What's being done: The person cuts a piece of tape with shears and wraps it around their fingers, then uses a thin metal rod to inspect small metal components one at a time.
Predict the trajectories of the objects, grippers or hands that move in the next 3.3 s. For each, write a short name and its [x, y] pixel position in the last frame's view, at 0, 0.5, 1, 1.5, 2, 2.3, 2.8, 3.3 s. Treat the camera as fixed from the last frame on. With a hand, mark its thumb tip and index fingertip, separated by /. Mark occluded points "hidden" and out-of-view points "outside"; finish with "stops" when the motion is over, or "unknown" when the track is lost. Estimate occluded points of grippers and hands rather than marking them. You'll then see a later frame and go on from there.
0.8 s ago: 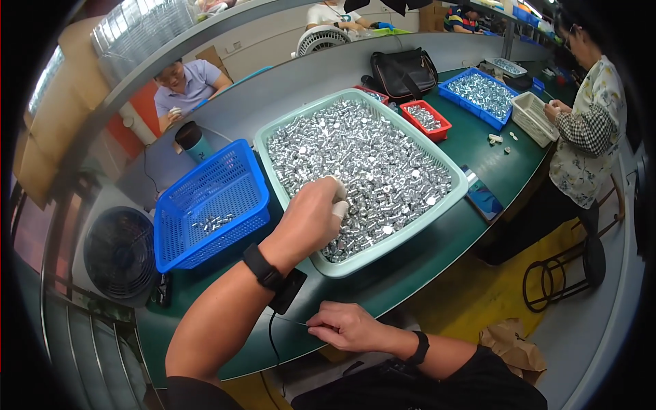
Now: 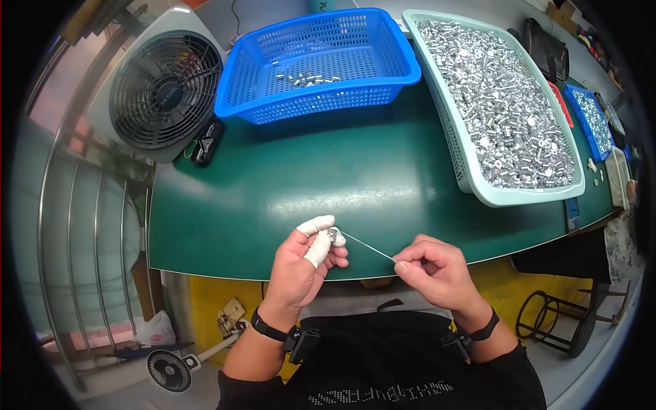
thin metal rod: [368, 247] [370, 254] [371, 253] [375, 264] [373, 273] [380, 254] [371, 261] [373, 244]
small silver metal component: [333, 235] [340, 239] [341, 240] [355, 256] [357, 261] [355, 255] [352, 247] [327, 224]
left hand: [325, 241]/[333, 223] [332, 245]/[336, 229] [333, 246]/[336, 228] [348, 264]/[353, 250] [358, 257]/[347, 259] [354, 236]/[346, 248] [357, 253]/[358, 242] [317, 225]/[327, 214]

